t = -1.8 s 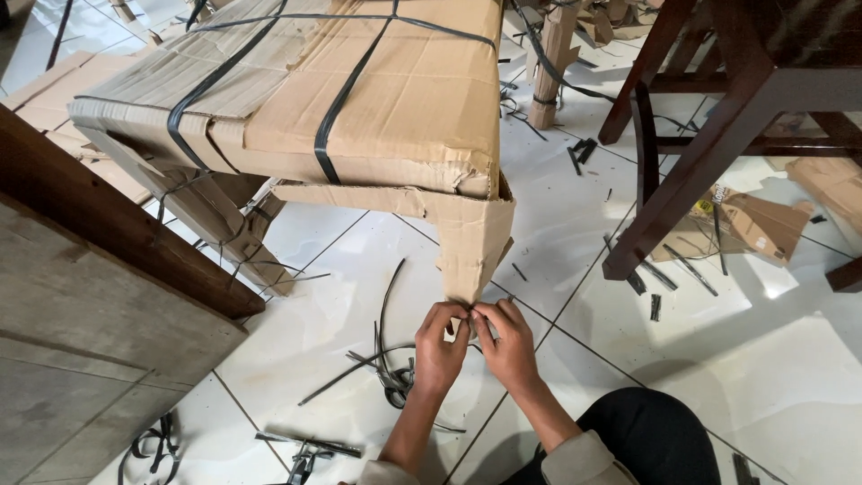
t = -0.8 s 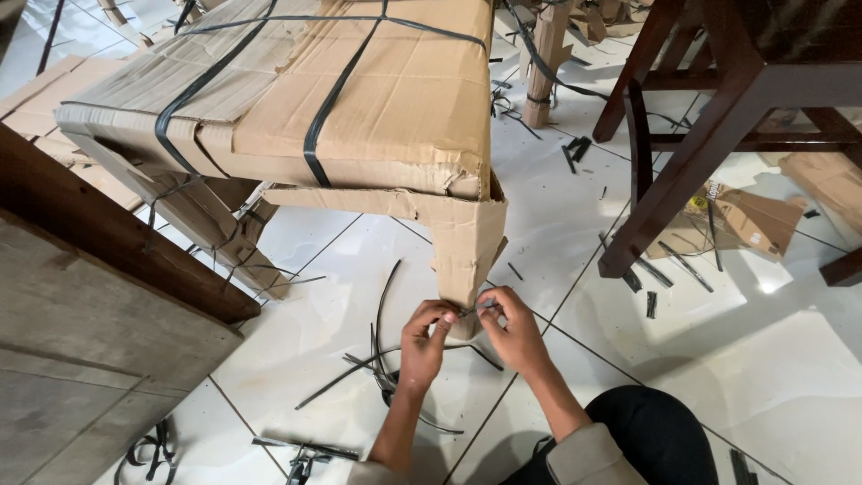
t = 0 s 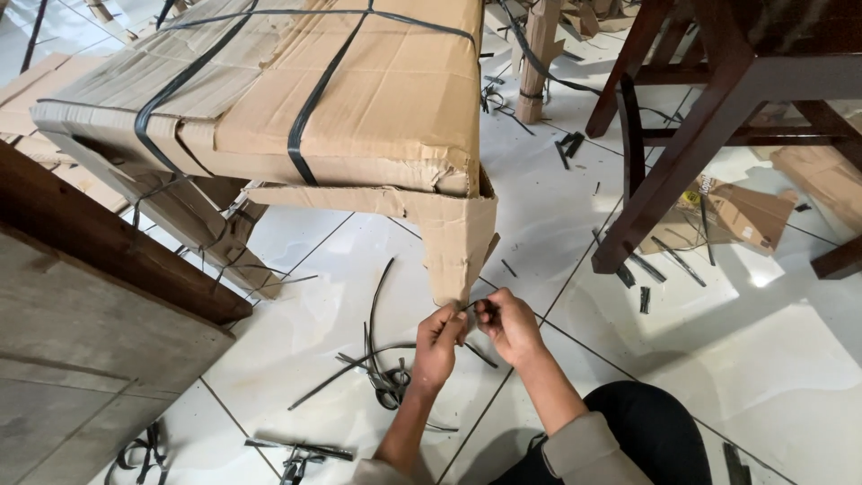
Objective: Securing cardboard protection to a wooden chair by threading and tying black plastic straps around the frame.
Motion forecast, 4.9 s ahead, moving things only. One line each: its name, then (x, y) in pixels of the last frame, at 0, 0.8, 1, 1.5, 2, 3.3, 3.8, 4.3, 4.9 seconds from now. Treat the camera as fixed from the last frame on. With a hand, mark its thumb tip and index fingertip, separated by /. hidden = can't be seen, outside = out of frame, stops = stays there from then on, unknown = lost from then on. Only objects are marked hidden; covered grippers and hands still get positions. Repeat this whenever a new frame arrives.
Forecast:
thin black plastic strap: (469, 306) (449, 310) stops
black plastic strap with frayed end: (461, 344) (461, 344) (461, 344) (389, 341) (410, 345) (452, 397) (444, 403) (456, 397) (449, 395)
left hand: (462, 312)/(459, 340) (417, 327)/(422, 323) (378, 362)/(377, 338) (377, 357)/(377, 360) (391, 360)/(387, 366) (456, 355)/(463, 355) (454, 353)/(459, 352) (463, 356)/(468, 355) (462, 355)/(467, 354)
right hand: (489, 293)/(487, 300) (514, 289)/(511, 297) (489, 322)/(495, 326) (455, 363)/(459, 361) (468, 336)/(466, 349) (466, 373)/(461, 372) (461, 373)/(454, 375) (468, 361)/(464, 365) (473, 361)/(465, 365)

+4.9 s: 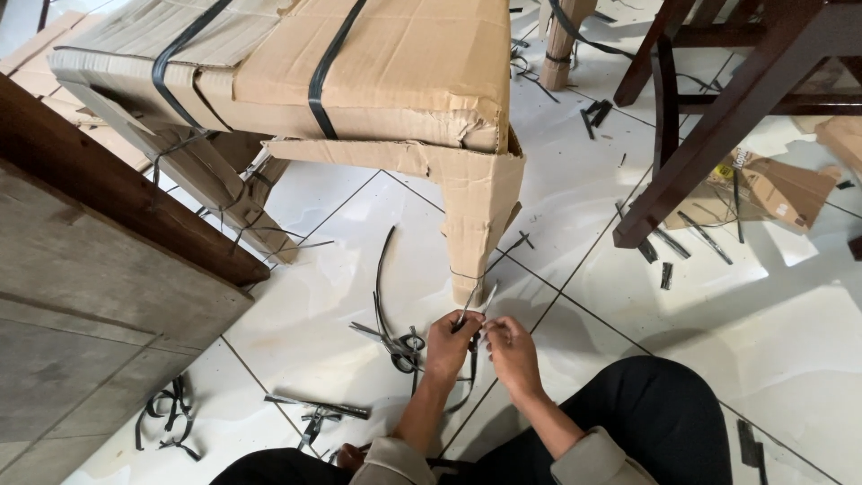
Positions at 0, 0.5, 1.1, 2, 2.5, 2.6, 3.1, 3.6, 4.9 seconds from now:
black plastic strap with frayed end: (474, 350) (478, 347) (478, 342) (484, 337) (485, 342) (484, 342) (487, 337) (486, 309) (553, 285)
black-handled scissors: (391, 342) (391, 342) (391, 342) (391, 342) (391, 342) (391, 342) (391, 342) (391, 342) (347, 334)
left hand: (479, 323)/(484, 322) (479, 319)/(487, 323) (479, 318)/(482, 315) (483, 316)/(481, 310) (479, 317)/(483, 317) (485, 319)/(483, 316) (479, 316)/(480, 319) (462, 307)/(464, 312) (414, 323)/(402, 317)
right hand: (490, 329)/(482, 332) (485, 310)/(482, 307) (487, 311)/(482, 312) (489, 325)/(485, 329) (487, 324)/(483, 327) (489, 321)/(484, 324) (487, 323)/(483, 320) (517, 309)/(507, 308) (521, 278)/(514, 271)

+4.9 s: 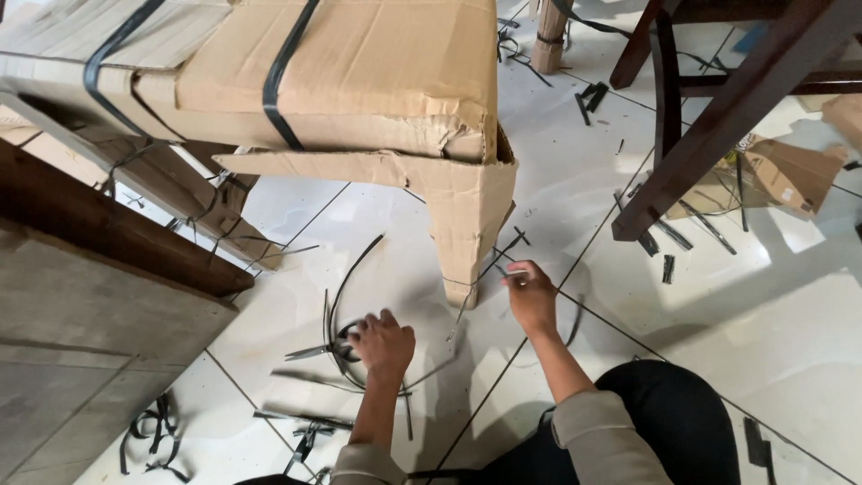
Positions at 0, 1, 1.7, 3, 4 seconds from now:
black plastic strap with frayed end: (545, 286) (491, 283) (470, 337) (459, 321) (465, 314)
left hand: (403, 330)/(390, 324) (420, 323)/(416, 323) (469, 323)/(478, 331) (453, 315)/(462, 319) (466, 315)/(477, 325)
right hand: (512, 280)/(504, 272) (497, 283)/(492, 283) (481, 342)/(481, 343) (470, 316)/(474, 315) (473, 310)/(479, 306)

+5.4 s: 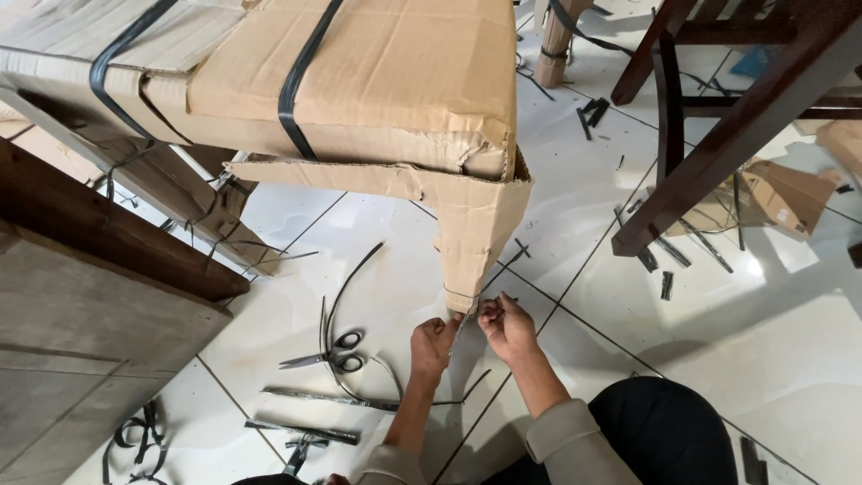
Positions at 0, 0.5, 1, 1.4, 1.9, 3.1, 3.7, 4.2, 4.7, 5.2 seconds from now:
left hand: (457, 318)/(445, 342) (456, 324)/(449, 353) (483, 346)/(482, 326) (471, 332)/(475, 309) (474, 335)/(478, 319) (466, 329)/(470, 325) (483, 344)/(475, 336) (475, 334)/(478, 336) (448, 326)/(450, 332) (442, 342)/(435, 342)
right hand: (503, 292)/(504, 307) (505, 281)/(505, 298) (493, 318)/(493, 308) (488, 332)/(486, 323) (486, 332)/(479, 317) (483, 332)/(479, 319) (476, 327)/(471, 337) (480, 324)/(474, 327) (486, 307)/(495, 317) (492, 304)/(497, 317)

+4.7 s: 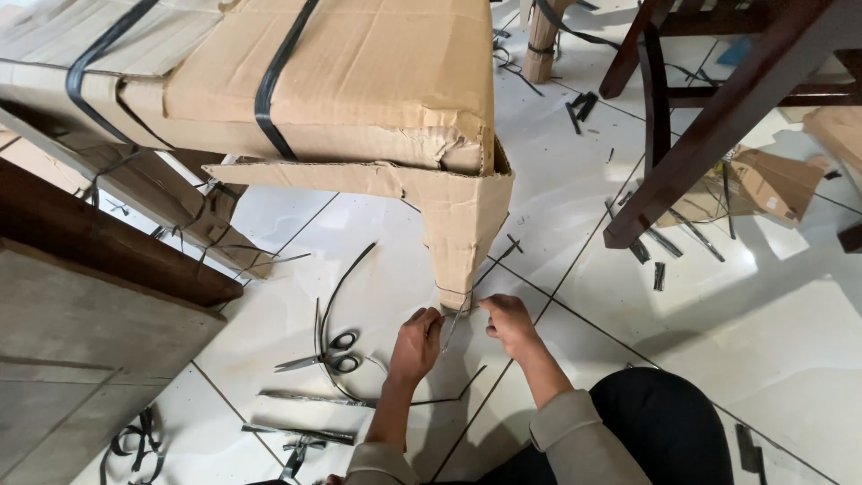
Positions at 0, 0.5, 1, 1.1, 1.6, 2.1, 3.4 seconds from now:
long curved black plastic strap: (329, 303) (329, 303) (329, 303) (329, 303) (367, 317) (380, 318) (379, 345)
narrow black plastic strap: (317, 329) (317, 329) (317, 329) (316, 341) (345, 313) (365, 316) (333, 326)
left hand: (441, 319)/(443, 326) (435, 335)/(429, 336) (318, 365)/(315, 371) (319, 369)/(320, 372) (367, 329)/(363, 333) (375, 327)/(369, 333) (336, 330)/(337, 335)
right hand: (478, 300)/(487, 309) (484, 297)/(490, 310) (434, 353)/(442, 354) (417, 383)/(423, 381) (408, 362)/(404, 369) (410, 365)/(408, 366) (469, 329)/(469, 335)

